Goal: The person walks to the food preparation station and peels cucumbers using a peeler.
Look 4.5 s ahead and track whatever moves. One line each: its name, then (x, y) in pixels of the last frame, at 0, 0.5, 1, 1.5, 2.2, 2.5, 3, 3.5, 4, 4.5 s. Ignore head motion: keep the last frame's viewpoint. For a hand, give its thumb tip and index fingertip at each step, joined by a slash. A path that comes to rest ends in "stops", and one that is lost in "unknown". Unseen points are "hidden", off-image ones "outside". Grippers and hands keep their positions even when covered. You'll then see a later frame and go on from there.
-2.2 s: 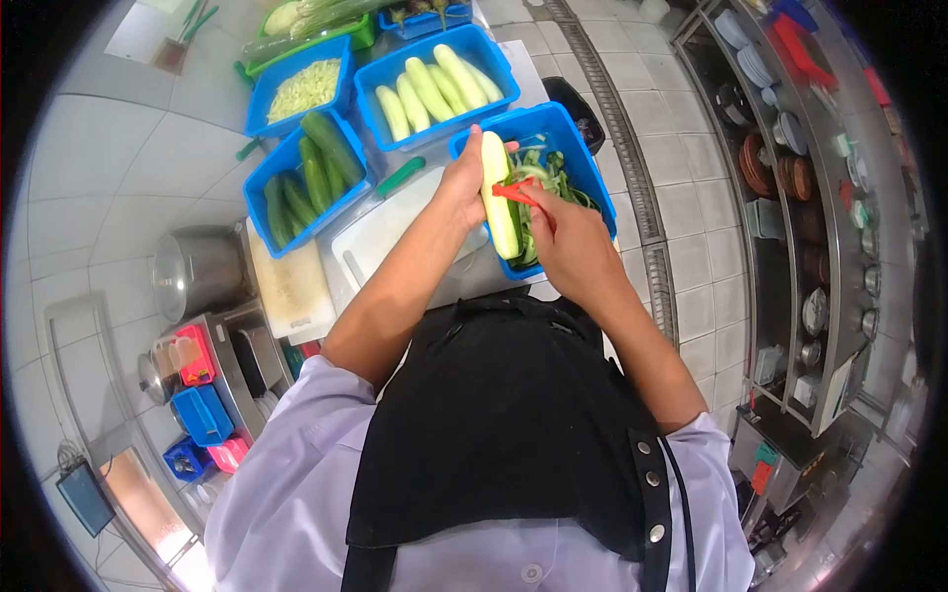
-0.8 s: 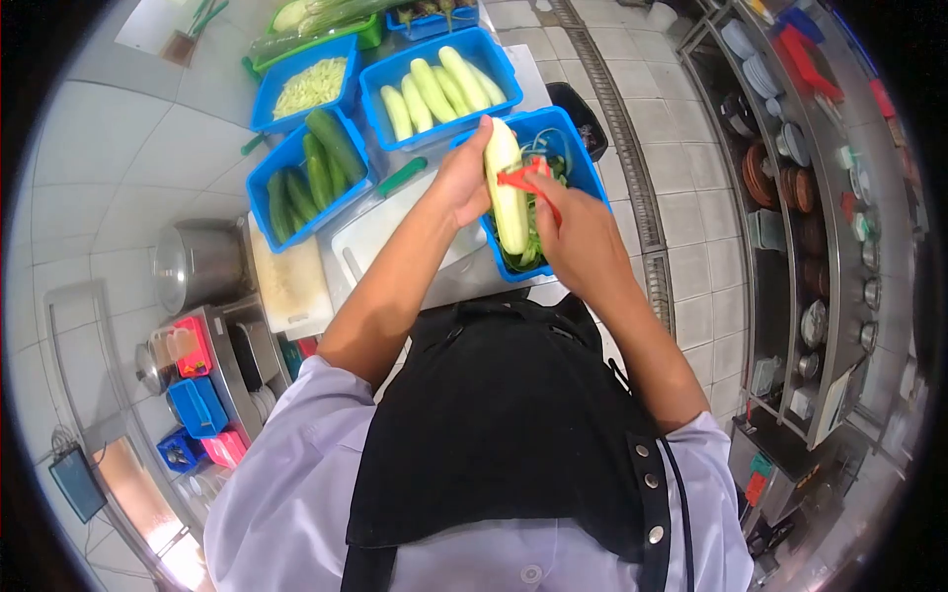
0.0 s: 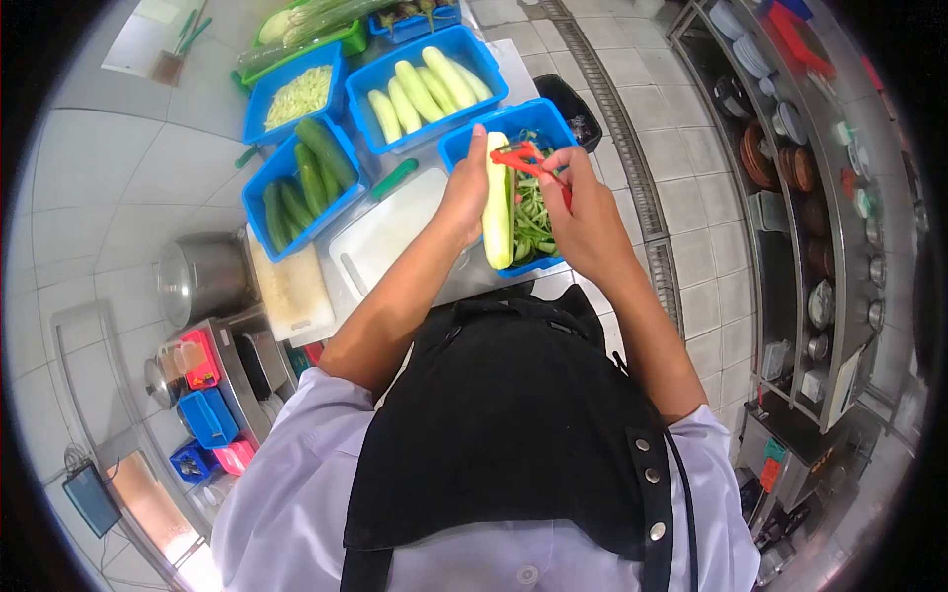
red vegetable peeler: (523, 161) (504, 200) (524, 212) (544, 215) (561, 182) (564, 196) (528, 247) (540, 258) (541, 281) (564, 276)
pale peeled cucumber: (498, 201) (478, 177) (457, 161) (409, 121) (387, 103) stops
green cucumber: (274, 216) (274, 216) (274, 216) (274, 216) (274, 216) (274, 216) (326, 226) (398, 241) (488, 263) (483, 272)
left hand: (476, 128)/(521, 151) (445, 111)/(498, 128) (417, 100)/(477, 112) (414, 99)/(408, 95) (515, 207)/(531, 199) (349, 170)/(351, 164) (305, 193)/(300, 170) (460, 180)/(470, 132) (509, 247)/(515, 233) (506, 209)/(525, 230)
right hand: (546, 184)/(553, 170) (526, 210)/(535, 205) (541, 228)/(555, 225) (551, 228)/(555, 218) (564, 195)/(558, 186) (564, 209)/(564, 205) (518, 257)/(516, 240) (540, 290)/(529, 278) (540, 305)/(535, 288) (546, 316)/(579, 282)

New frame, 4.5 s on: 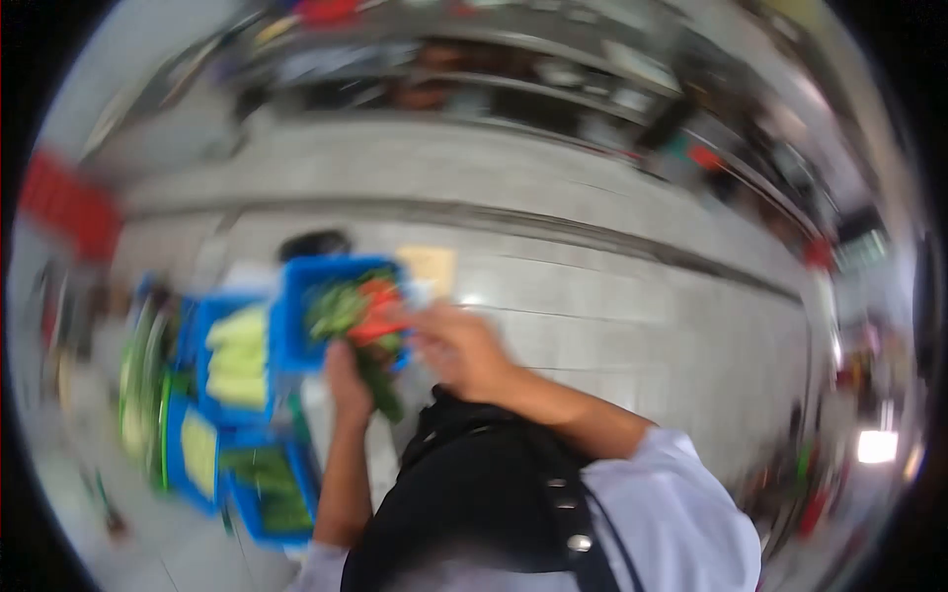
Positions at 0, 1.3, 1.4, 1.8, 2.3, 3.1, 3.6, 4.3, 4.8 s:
red vegetable peeler: (384, 318) (322, 388) (331, 390) (355, 335) (290, 353) (275, 326) (331, 389) (280, 326) (352, 391)
green cucumber: (376, 380) (291, 379) (291, 372) (287, 354) (302, 368) (321, 365) (274, 360) (317, 366) (274, 358)
left hand: (334, 340)/(360, 333) (246, 363)/(266, 334) (248, 359)/(266, 334) (245, 346)/(270, 325) (256, 347)/(289, 332) (280, 337)/(312, 325) (234, 347)/(255, 320) (285, 335)/(302, 318) (235, 348)/(253, 322)
right hand: (415, 344)/(389, 308) (347, 389)/(327, 379) (355, 389)/(338, 379) (374, 338)/(366, 331) (314, 352)/(296, 344) (296, 322)/(283, 313) (354, 387)/(340, 380) (302, 327)/(289, 318) (372, 390)/(359, 383)

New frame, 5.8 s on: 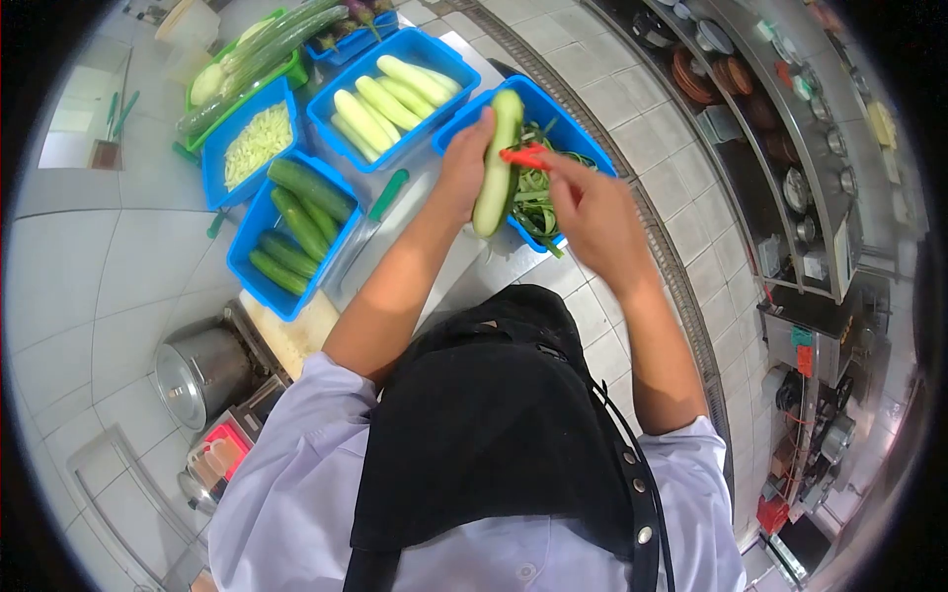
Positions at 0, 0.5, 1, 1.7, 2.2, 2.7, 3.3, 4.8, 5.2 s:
red vegetable peeler: (527, 158) (511, 232) (509, 124) (533, 142) (548, 119) (593, 157) (589, 130) (570, 134) (566, 216)
green cucumber: (498, 163) (466, 130) (492, 149) (476, 134) (468, 123) (495, 144) (545, 182) (535, 138) (465, 133)
left hand: (490, 111)/(525, 127) (429, 97)/(463, 92) (467, 100)/(502, 99) (429, 106)/(462, 104) (423, 109)/(454, 99) (444, 102)/(479, 97) (547, 150)/(551, 131) (507, 91)/(528, 80) (414, 104)/(443, 90)
right hand: (560, 180)/(547, 160) (534, 248)/(525, 231) (536, 140)/(524, 124) (560, 169)/(547, 145) (574, 145)/(558, 115) (610, 173)/(592, 147) (617, 145)/(595, 118) (600, 152)/(584, 130) (585, 223)/(569, 208)

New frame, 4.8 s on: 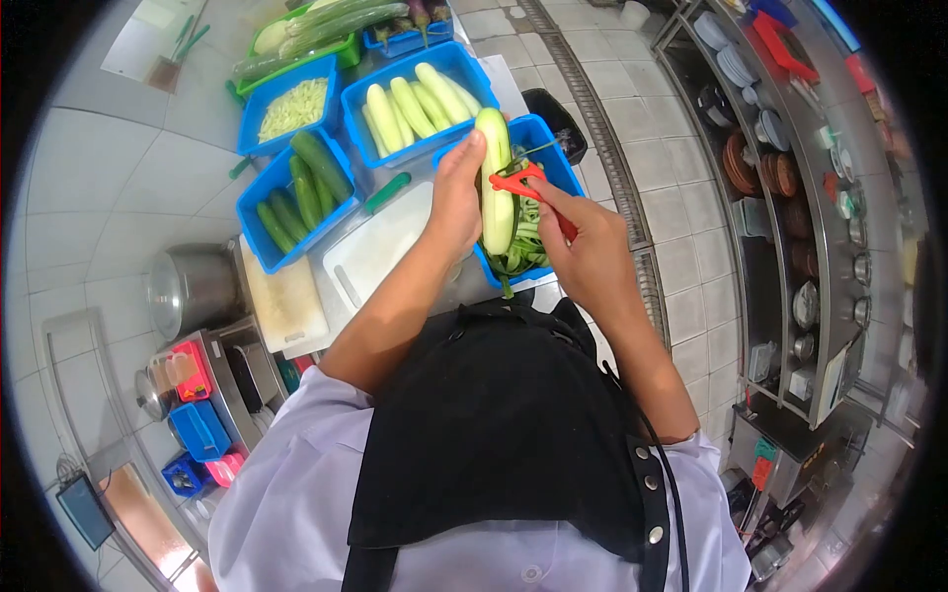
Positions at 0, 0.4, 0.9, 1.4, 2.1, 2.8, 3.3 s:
red vegetable peeler: (523, 185) (521, 260) (500, 210) (530, 160) (504, 232) (496, 190) (511, 262)
green cucumber: (496, 181) (461, 157) (466, 178) (489, 204) (465, 172) (477, 193) (449, 178)
left hand: (478, 132)/(510, 124) (421, 119)/(453, 112) (437, 134)/(467, 131) (475, 145)/(507, 157) (439, 123)/(472, 128) (458, 137)/(488, 138) (407, 146)/(438, 146)
right hand: (547, 209)/(539, 184) (536, 272)/(528, 254) (519, 235)/(511, 208) (553, 184)/(545, 157) (524, 253)/(514, 228) (516, 210)/(507, 185) (530, 282)/(519, 259)

